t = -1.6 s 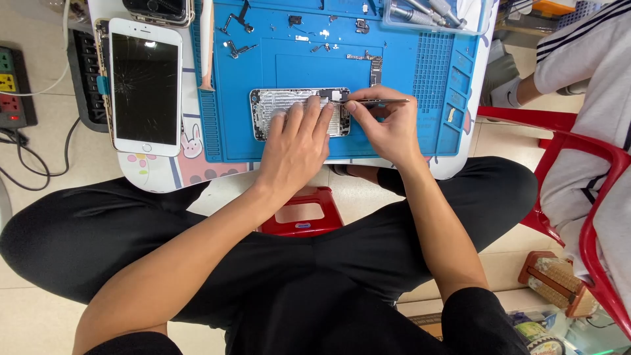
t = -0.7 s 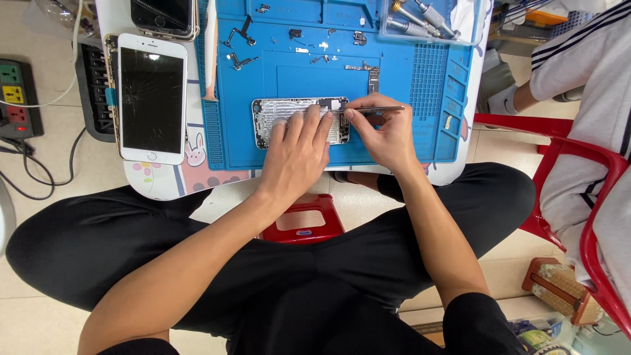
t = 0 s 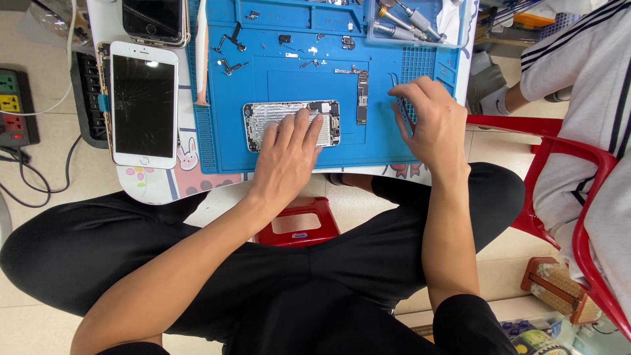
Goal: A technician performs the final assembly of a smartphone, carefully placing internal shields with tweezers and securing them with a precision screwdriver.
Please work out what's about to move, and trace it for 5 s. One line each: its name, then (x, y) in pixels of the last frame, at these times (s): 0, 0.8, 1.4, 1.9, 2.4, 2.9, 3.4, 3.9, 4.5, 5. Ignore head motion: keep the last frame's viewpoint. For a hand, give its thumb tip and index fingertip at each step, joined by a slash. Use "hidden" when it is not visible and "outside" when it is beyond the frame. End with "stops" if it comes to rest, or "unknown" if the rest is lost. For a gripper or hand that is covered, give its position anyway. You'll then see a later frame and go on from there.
metal curved-tip tweezers: (401, 106) (381, 96) stops
silver precision screwdriver: (418, 20) (418, 20) (429, 15) (362, 91) (348, 100) (345, 102) (344, 102) (343, 101) (347, 103) (330, 104)
right hand: (397, 101)/(391, 92) (411, 75)/(409, 67) (431, 20)/(438, 15) (351, 92)/(359, 89) (339, 103)/(338, 97) (336, 104)/(336, 98) (337, 106)/(338, 97) (334, 104)/(335, 97) (329, 102)/(343, 78) (332, 92)/(322, 96)

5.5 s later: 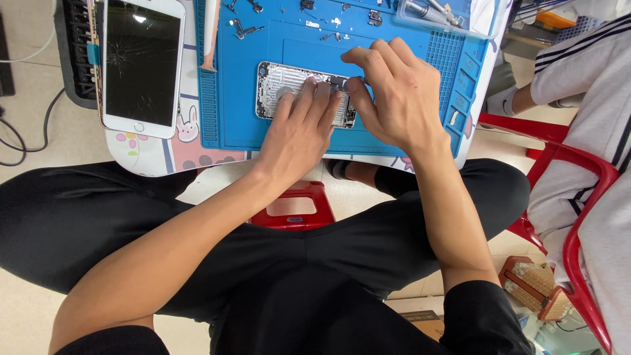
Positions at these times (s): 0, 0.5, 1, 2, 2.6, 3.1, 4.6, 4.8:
silver precision screwdriver: (351, 85) hidden hidden hidden (399, 75) (344, 85) (465, 42) (463, 6)
left hand: (330, 123)/(338, 90) (329, 122)/(337, 91) (330, 125)/(338, 90) (330, 122)/(336, 93) (331, 120)/(327, 92) (323, 114)/(320, 90) (327, 111)/(323, 85) (328, 110)/(321, 83)
right hand: (354, 71)/(349, 60) (356, 65)/(343, 67) (343, 70)/(344, 70) (339, 72)/(333, 65) (394, 65)/(378, 69) (332, 88)/(339, 74) (499, 18)/(470, 27) (489, 10)/(480, 8)

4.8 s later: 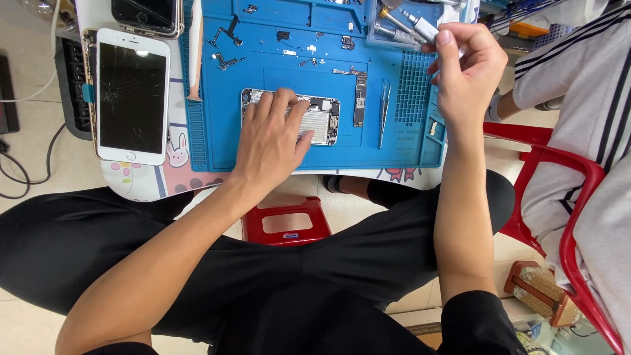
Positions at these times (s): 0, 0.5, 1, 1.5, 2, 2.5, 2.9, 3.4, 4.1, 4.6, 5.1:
metal curved-tip tweezers: (384, 112) (384, 112) (384, 112) (384, 112) (387, 108) (425, 89) (436, 80) (429, 76) (428, 79) (426, 78) (421, 77)
silver precision screwdriver: (425, 29) (425, 17) (425, 14) (417, 19) stops
left hand: (311, 130)/(303, 105) (308, 109)/(304, 102) (312, 108)/(305, 104) stops
right hand: (446, 32)/(439, 30) (435, 23)/(434, 7) (439, 18)/(437, 5) (425, 38)/(427, 30) (382, 113)/(378, 100) (424, 74)/(425, 68) (427, 65)/(418, 70) (417, 62)/(410, 69) (413, 65)/(408, 71) (412, 71)/(409, 70) (408, 68)/(407, 68)

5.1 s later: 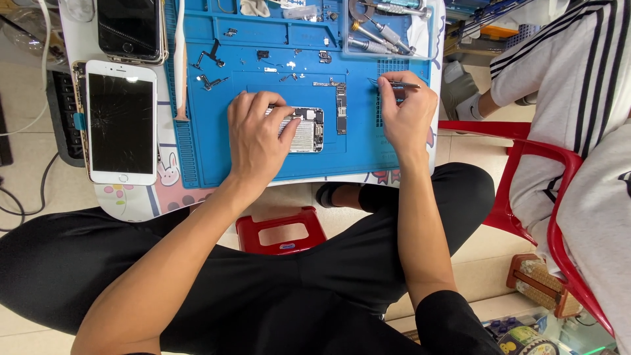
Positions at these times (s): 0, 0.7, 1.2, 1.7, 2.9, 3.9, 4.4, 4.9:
metal curved-tip tweezers: (395, 85) (340, 108) (331, 109) (331, 109) (334, 110) (335, 109) (332, 109) (320, 122)
right hand: (383, 77)/(382, 77) (321, 107)/(318, 109) (314, 108)/(310, 110) (314, 107)/(310, 111) (316, 108)/(313, 111) (317, 107)/(314, 109) (314, 105)/(313, 113) (306, 116)/(301, 114)

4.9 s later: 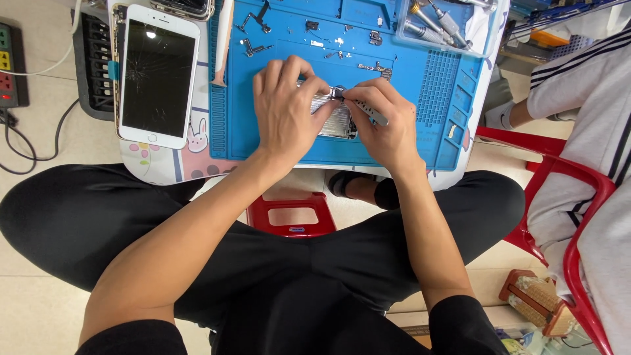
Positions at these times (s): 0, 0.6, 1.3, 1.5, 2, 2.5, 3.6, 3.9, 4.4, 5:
metal curved-tip tweezers: (363, 107) (361, 108) (362, 109) (361, 110) (358, 112) (373, 103) (379, 87) (380, 87) (365, 110) (363, 111)
right hand: (349, 98)/(344, 96) (344, 100)/(341, 98) (347, 99)/(344, 98) (347, 101)/(342, 99) (342, 102)/(339, 98) (353, 98)/(349, 98) (362, 83)/(355, 89) (363, 82)/(357, 88) (351, 102)/(348, 98) (349, 102)/(345, 100)

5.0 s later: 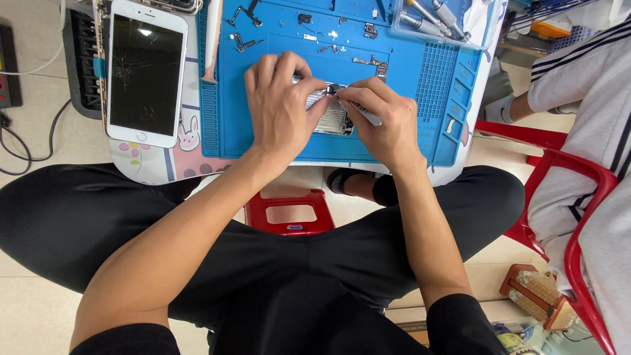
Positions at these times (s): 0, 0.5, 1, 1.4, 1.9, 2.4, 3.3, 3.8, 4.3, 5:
metal curved-tip tweezers: (358, 106) (368, 93) (372, 89) (374, 90) (404, 89) (439, 109) (433, 91) stops
silver precision screwdriver: (446, 16) (446, 16) (446, 16) (446, 16) (446, 16) (446, 16) (446, 16) (472, 4) (367, 73) (360, 74)
right hand: (344, 97)/(340, 95) (354, 87)/(348, 87) (353, 85)/(348, 86) (351, 86)/(347, 87) (369, 85)/(366, 82) (426, 107)/(419, 100) (458, 16)/outside (467, 4)/outside (350, 74)/(353, 67) (346, 75)/(349, 71)

